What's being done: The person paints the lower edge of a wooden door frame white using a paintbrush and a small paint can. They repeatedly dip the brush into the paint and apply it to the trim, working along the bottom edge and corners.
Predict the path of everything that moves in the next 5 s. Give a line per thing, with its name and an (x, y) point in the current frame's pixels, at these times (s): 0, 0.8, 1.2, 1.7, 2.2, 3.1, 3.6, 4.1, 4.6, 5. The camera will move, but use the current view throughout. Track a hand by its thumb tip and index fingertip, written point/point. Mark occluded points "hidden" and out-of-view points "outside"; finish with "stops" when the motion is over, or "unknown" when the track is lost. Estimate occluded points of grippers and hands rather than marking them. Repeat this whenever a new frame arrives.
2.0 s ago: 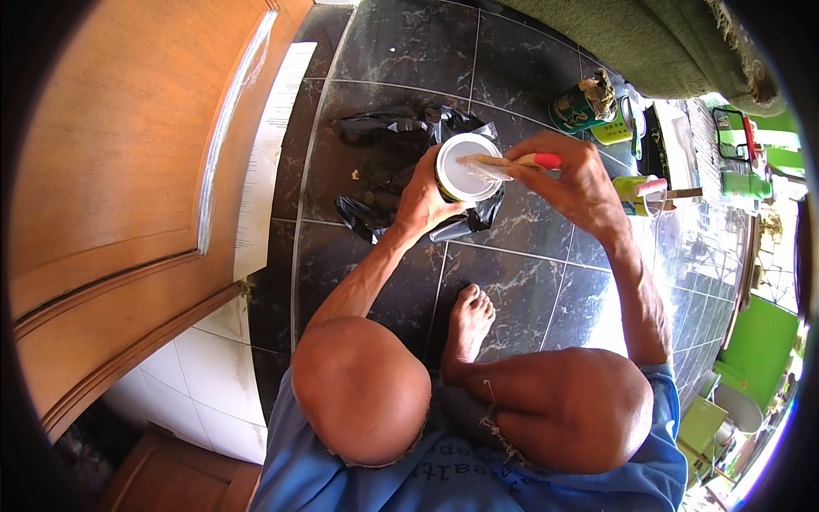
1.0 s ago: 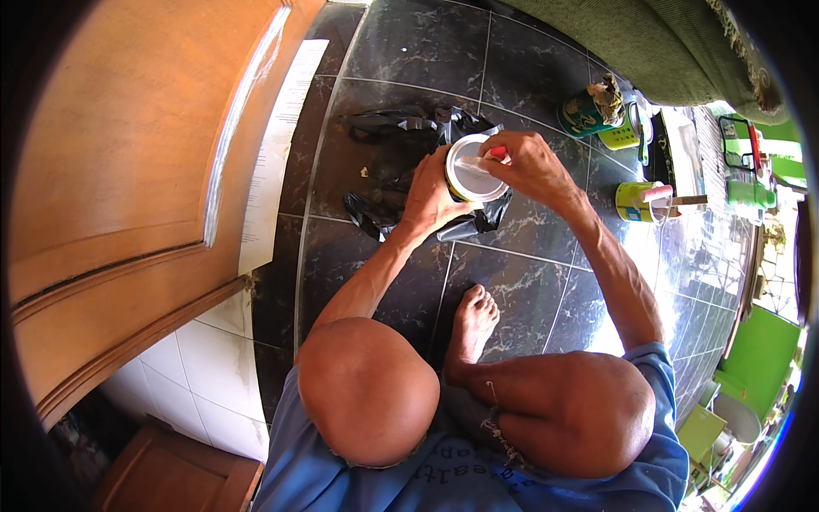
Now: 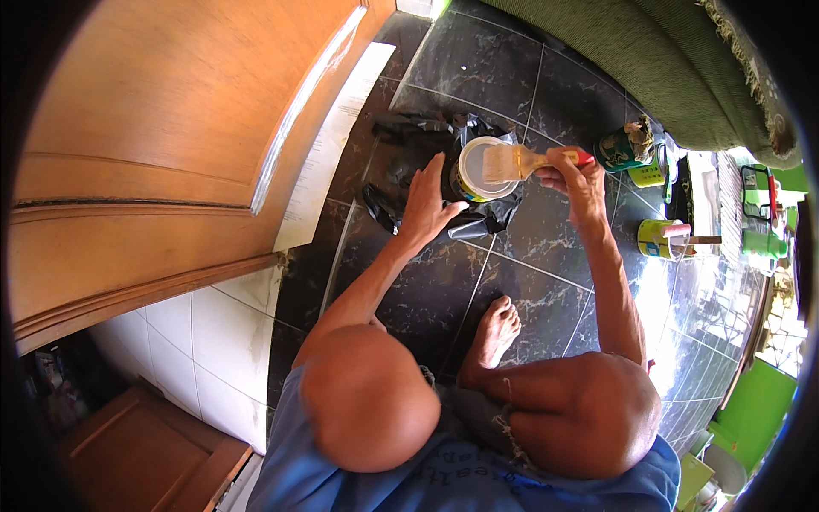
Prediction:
paintbrush with red-tipped wooden handle: (535, 161) (534, 181) (526, 186) (519, 188) (525, 182) (454, 182) (283, 204) (282, 194) (272, 187) (272, 204)
left hand: (461, 204)/(441, 156) (212, 318)/(208, 305) (95, 363)/(86, 355) (73, 381)/(62, 376) (53, 348)/(47, 339) (54, 338)/(50, 336) (61, 333)/(56, 333) stops
right hand: (554, 150)/(548, 154) (566, 193)/(552, 187) (557, 195)/(544, 189) (546, 194)/(535, 191) (553, 193)/(541, 188) (491, 189)/(475, 174) (296, 213)/(284, 200) (297, 204)/(284, 191) (289, 200)/(274, 185) (285, 216)/(275, 203)

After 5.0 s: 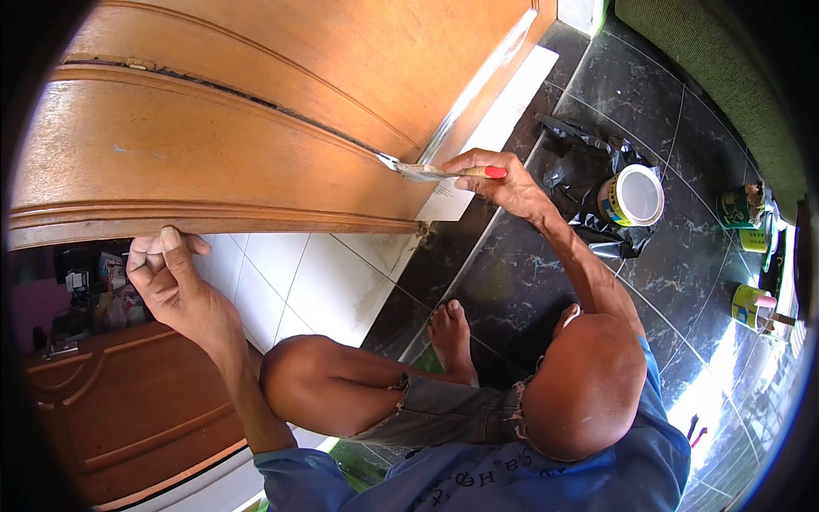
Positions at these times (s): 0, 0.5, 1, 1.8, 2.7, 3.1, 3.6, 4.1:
paintbrush with red-tipped wooden handle: (445, 173) (470, 179) (463, 178) (465, 168) (488, 124) (477, 147) (472, 152) (508, 103)
right hand: (457, 187)/(447, 172) (476, 186)/(469, 174) (466, 183)/(460, 176) (469, 172)/(462, 163) (491, 125)/(487, 119) (476, 151)/(479, 146) (470, 159)/(471, 148) (509, 105)/(512, 100)

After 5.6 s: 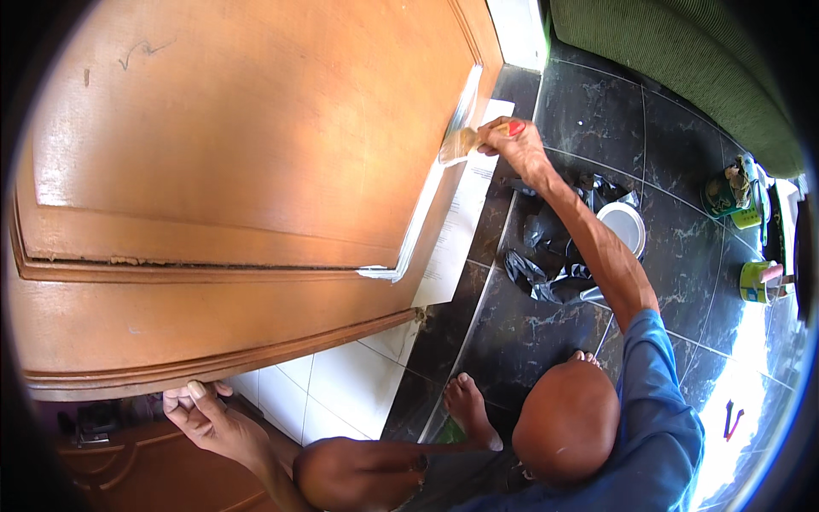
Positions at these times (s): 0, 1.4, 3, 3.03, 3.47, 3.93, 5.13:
paintbrush with red-tipped wooden handle: (480, 138) (509, 71) (501, 101) (498, 108) (446, 234) (459, 215) (422, 255)
right hand: (481, 133)/(481, 134) (517, 65)/(515, 67) (502, 103)/(501, 97) (500, 112)/(497, 105) (454, 250)/(449, 235) (465, 222)/(456, 216) (431, 261)/(418, 248)

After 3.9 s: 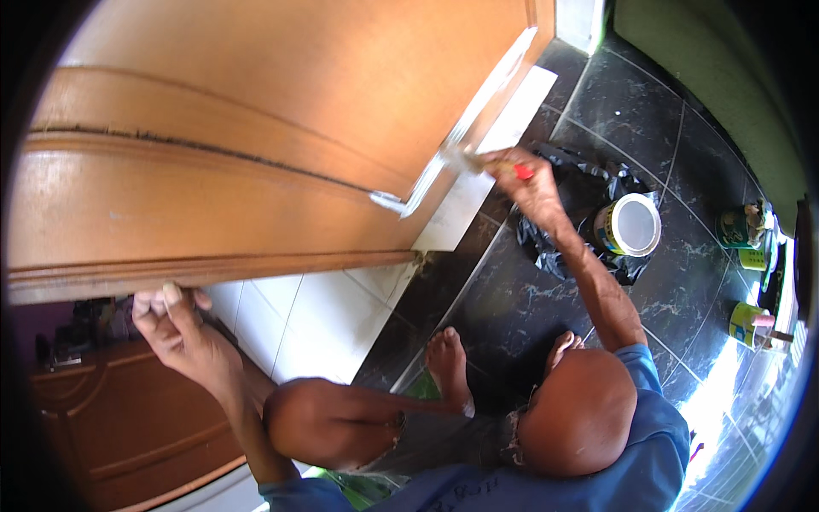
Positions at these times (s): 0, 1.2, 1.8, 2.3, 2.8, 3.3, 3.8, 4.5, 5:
paintbrush with red-tipped wooden handle: (484, 164) (443, 190) (382, 154) (419, 183) (314, 119) (429, 190) (317, 116) (312, 105) (411, 187)
right hand: (489, 172)/(481, 164) (451, 198)/(440, 182) (392, 173)/(373, 148) (434, 192)/(419, 175) (345, 144)/(323, 109) (443, 198)/(429, 181) (356, 129)/(340, 93) (346, 115)/(330, 88) (420, 189)/(413, 177)

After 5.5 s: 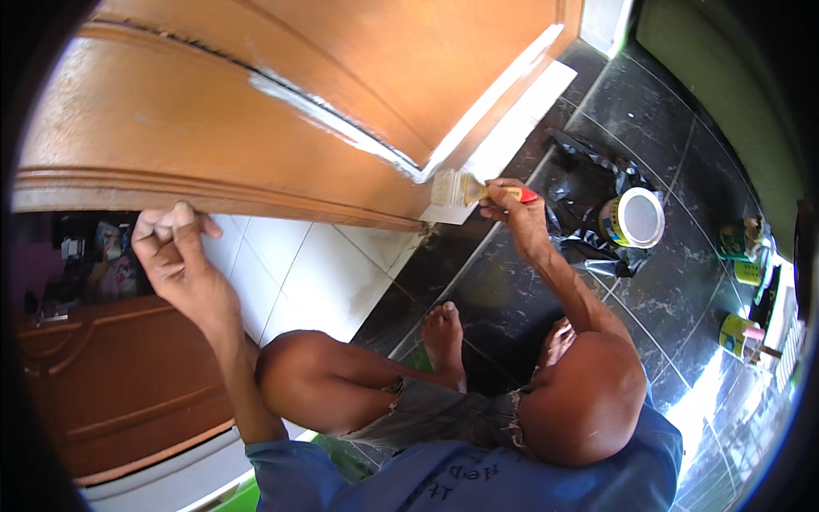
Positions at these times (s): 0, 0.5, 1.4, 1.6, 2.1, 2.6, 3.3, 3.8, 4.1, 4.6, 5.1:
paintbrush with red-tipped wooden handle: (482, 191) (669, 228) (657, 216) (670, 220) (670, 226) (675, 237) (662, 246) (660, 242) (655, 244) (664, 245) (534, 193)
left hand: (188, 204)/(177, 207) (172, 215)/(167, 213) stops
right hand: (500, 190)/(494, 184) (676, 229)/(674, 223) (654, 215)/(656, 215) (667, 218)/(667, 215) (664, 225)/(665, 221) (691, 241)/(684, 237) (683, 264)/(674, 252) (681, 271)/(670, 253) (672, 274)/(666, 259) (660, 265)/(662, 254) (536, 217)/(539, 191)

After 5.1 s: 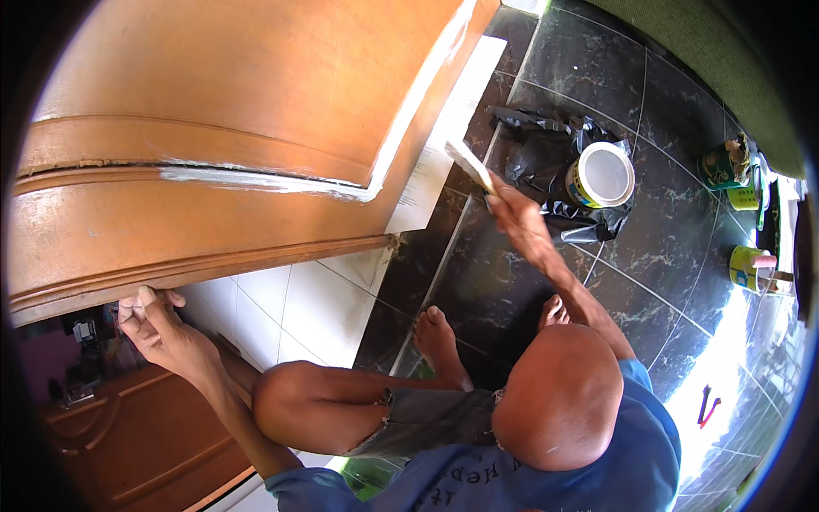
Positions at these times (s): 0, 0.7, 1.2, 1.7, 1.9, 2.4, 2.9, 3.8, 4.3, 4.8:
paintbrush with red-tipped wooden handle: (484, 178) (437, 174) (419, 203) (451, 134) (417, 193) (451, 127) (417, 200) (425, 177) (473, 83) (447, 139)
right hand: (491, 202)/(490, 175) (447, 193)/(446, 171) (437, 216)/(428, 198) (458, 157)/(452, 140) (431, 213)/(421, 192) (462, 141)/(453, 126) (437, 213)/(426, 196) (446, 187)/(435, 170) (481, 93)/(474, 88) (465, 147)/(455, 132)

